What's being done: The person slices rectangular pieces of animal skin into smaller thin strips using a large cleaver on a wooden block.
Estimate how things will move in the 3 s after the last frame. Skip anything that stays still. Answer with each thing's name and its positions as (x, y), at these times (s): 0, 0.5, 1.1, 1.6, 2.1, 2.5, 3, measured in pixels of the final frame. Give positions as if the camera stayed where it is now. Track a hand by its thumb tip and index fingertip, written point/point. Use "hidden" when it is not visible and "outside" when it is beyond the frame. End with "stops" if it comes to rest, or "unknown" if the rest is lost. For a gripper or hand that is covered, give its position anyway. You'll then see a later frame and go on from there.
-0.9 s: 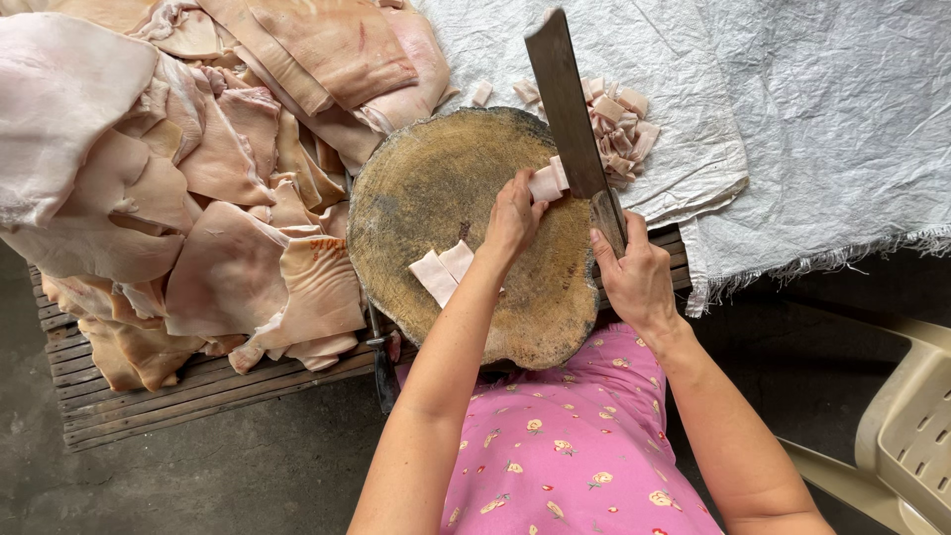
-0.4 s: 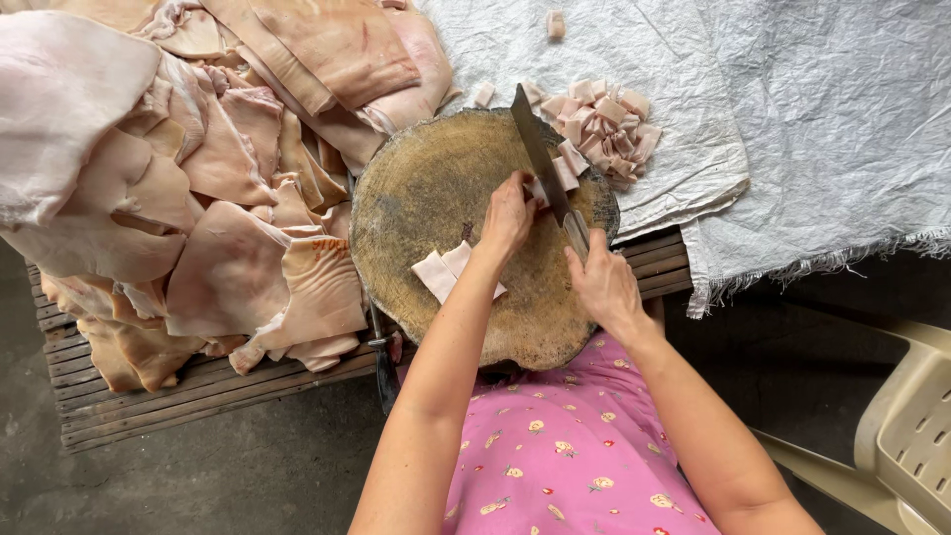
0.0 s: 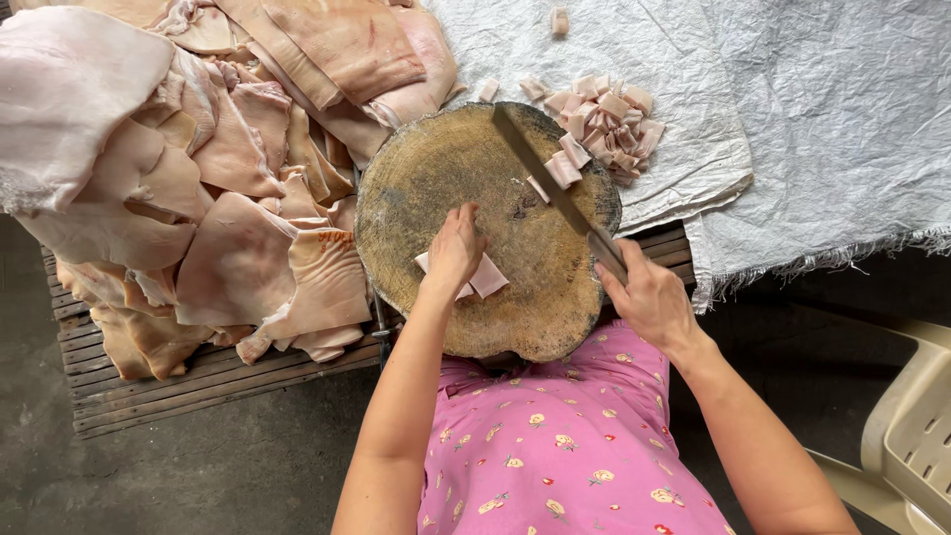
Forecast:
large cleaver: (553, 186) (622, 162) (586, 126) (568, 158) (555, 169) (579, 105) (572, 129)
long pale pink skin strip: (481, 272) (485, 276) (543, 171) (532, 180) (546, 182) stops
left hand: (489, 240)/(473, 205) (489, 265)/(480, 257) (522, 175)/(520, 172) (517, 175)/(517, 170) (527, 176)/(525, 172) (530, 174)/(525, 164) (520, 181)/(510, 161)
right hand: (602, 267)/(616, 245) (635, 251)/(652, 241) (615, 232)/(630, 224) (599, 230)/(619, 222) (582, 242)/(602, 231) (591, 224)/(606, 215) (599, 235)/(616, 218)

